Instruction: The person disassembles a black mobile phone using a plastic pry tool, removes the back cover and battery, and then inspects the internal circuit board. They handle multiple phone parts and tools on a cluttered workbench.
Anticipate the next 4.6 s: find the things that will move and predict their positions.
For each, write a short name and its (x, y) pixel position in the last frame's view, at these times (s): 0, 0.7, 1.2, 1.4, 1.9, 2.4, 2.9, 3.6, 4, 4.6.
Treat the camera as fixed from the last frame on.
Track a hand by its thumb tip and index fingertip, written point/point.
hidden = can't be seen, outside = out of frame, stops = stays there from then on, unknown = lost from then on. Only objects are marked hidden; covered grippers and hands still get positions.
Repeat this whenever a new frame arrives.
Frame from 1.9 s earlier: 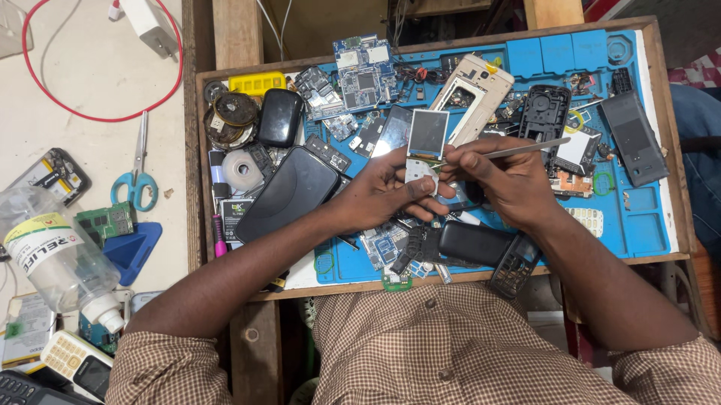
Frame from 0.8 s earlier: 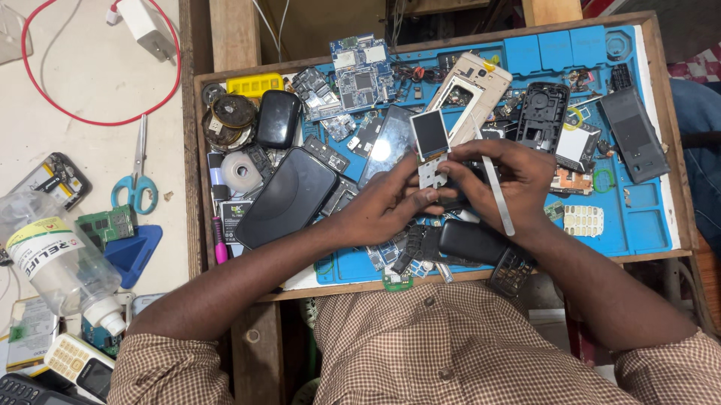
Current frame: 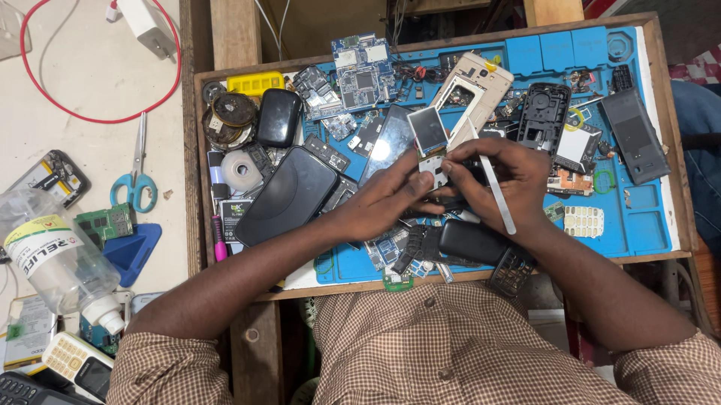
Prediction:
metal tweezers: (495, 187) (480, 194) (477, 196) (476, 196) (472, 199) (482, 189) (483, 191) (469, 190) (465, 192) (456, 196)
white keypad dome sheet: (434, 172) (426, 175) (425, 178) (425, 178) (421, 183) (425, 182) (426, 185) (425, 183) (422, 182) (418, 182)
left hand: (428, 175)/(443, 148) (410, 156)/(438, 158) (410, 153)/(432, 155) (407, 150)/(432, 160) (404, 146)/(436, 153) (413, 161)/(440, 171) (416, 163)/(439, 170) (414, 154)/(438, 165) (410, 150)/(437, 158) (405, 147)/(430, 160)
right hand: (452, 164)/(457, 153) (447, 177)/(448, 170) (450, 180)/(446, 173) (450, 179)/(447, 174) (447, 180)/(445, 176) (444, 174)/(449, 160) (442, 178)/(444, 160) (440, 176)/(441, 164) (438, 179)/(438, 167) (432, 186)/(430, 175)

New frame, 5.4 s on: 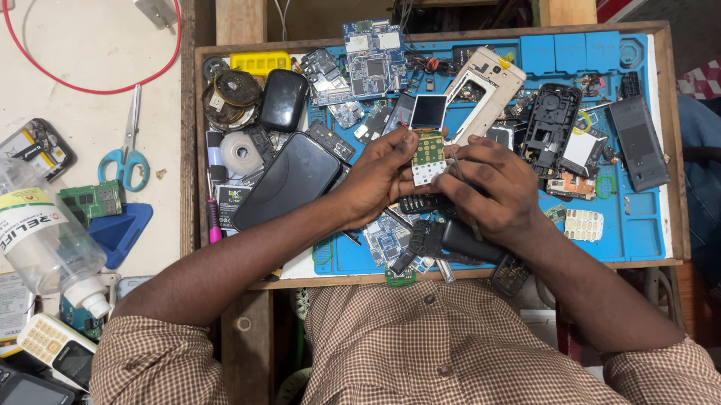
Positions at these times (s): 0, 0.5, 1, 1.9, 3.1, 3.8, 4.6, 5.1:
green phone circuit board with small LCD screen: (427, 132) (421, 128) (405, 109) (404, 109) (418, 120) (420, 129) (428, 137) (428, 138)
metal tweezers: (466, 197) (465, 197) (464, 194) (466, 206) (521, 193) (522, 165) (514, 167) (514, 169)
left hand: (410, 133)/(438, 139) (406, 132)/(432, 135) (387, 114)/(416, 113) (383, 115)/(415, 112) (404, 129)/(428, 119) (419, 142)/(438, 129) (429, 153)/(445, 141) (428, 154)/(444, 141)
right hand: (441, 184)/(439, 177) (439, 189)/(438, 183) (443, 194)/(436, 189) (454, 192)/(448, 186) (480, 174)/(459, 156) (475, 159)/(470, 149) (466, 158)/(462, 148) (467, 159)/(462, 150)

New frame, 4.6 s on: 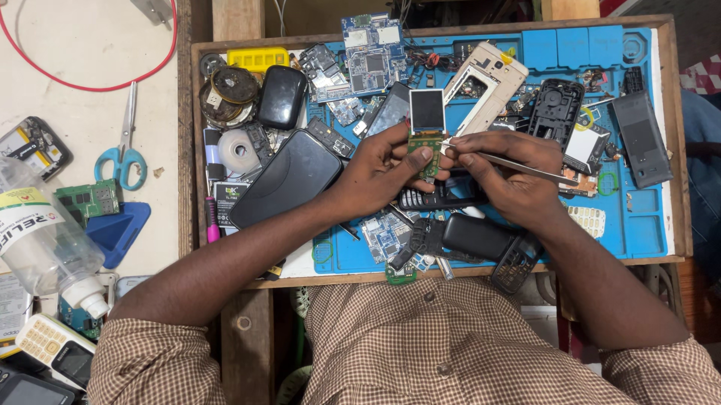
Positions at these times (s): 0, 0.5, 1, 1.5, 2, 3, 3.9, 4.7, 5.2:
metal tweezers: (514, 165) (513, 167) (515, 165) (513, 174) (499, 188) (495, 178) stops
left hand: (427, 151)/(444, 139) (426, 152)/(443, 140) (426, 151)/(441, 141) (426, 152)/(441, 143) (427, 153)/(441, 146) (431, 168)/(446, 140) stops
right hand: (465, 156)/(461, 146) (466, 158)/(461, 148) (469, 157)/(462, 149) (464, 159)/(462, 152) (461, 165)/(457, 158) (455, 163)/(451, 154) stops

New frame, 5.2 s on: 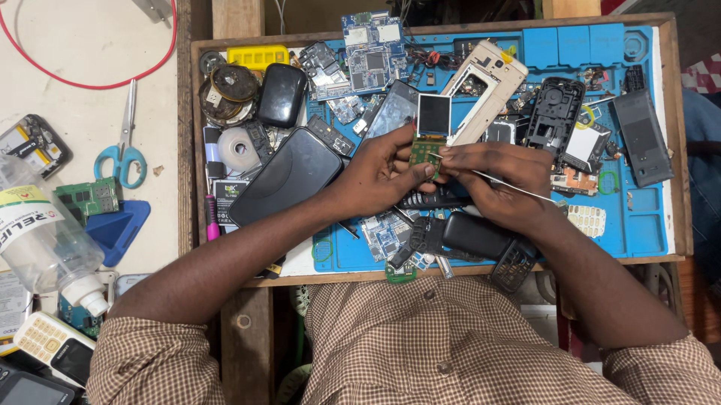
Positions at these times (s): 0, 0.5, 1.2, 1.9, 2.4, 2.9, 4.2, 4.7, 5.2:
green phone circuit board with small LCD screen: (431, 137) (432, 138) (431, 138) (429, 138) (426, 136) (425, 133) (426, 127) (425, 121) (433, 138)
metal tweezers: (496, 180) (496, 179) (498, 179) (501, 173) (500, 175) (516, 166) (546, 146) (529, 160) (517, 167)
left hand: (431, 167)/(444, 141) (431, 169)/(444, 146) (430, 168)/(441, 151) (429, 166)/(440, 149) (428, 164)/(439, 147) (426, 161)/(438, 141) (406, 126)/(437, 124) (414, 137)/(434, 117) (421, 149)/(443, 130)
right hand: (455, 167)/(450, 158) (457, 168)/(450, 159) (455, 172)/(450, 163) (456, 168)/(453, 160) (457, 165)/(453, 157) (468, 160)/(465, 151) (491, 142)/(482, 132) (479, 144)/(472, 128) (472, 142)/(468, 131)

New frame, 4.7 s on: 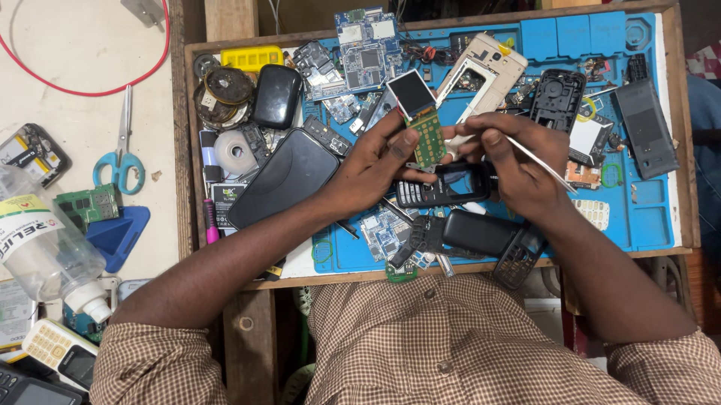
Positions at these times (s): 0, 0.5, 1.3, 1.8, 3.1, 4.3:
green phone circuit board with small LCD screen: (421, 116) (430, 133) (428, 121) (440, 135) (428, 116) (459, 137)
metal tweezers: (527, 154) (516, 161) (503, 160) (517, 183) (535, 154) (556, 151)
left hand: (410, 133)/(430, 112) (418, 145)/(440, 125) (429, 167)/(441, 116) (434, 154)/(464, 120) (425, 140)/(435, 136) (438, 160)/(444, 108)
right hand: (477, 138)/(469, 122) (469, 137)/(465, 126) (448, 177)/(453, 122) (461, 198)/(474, 142) (490, 130)/(474, 128) (518, 140)/(509, 139)

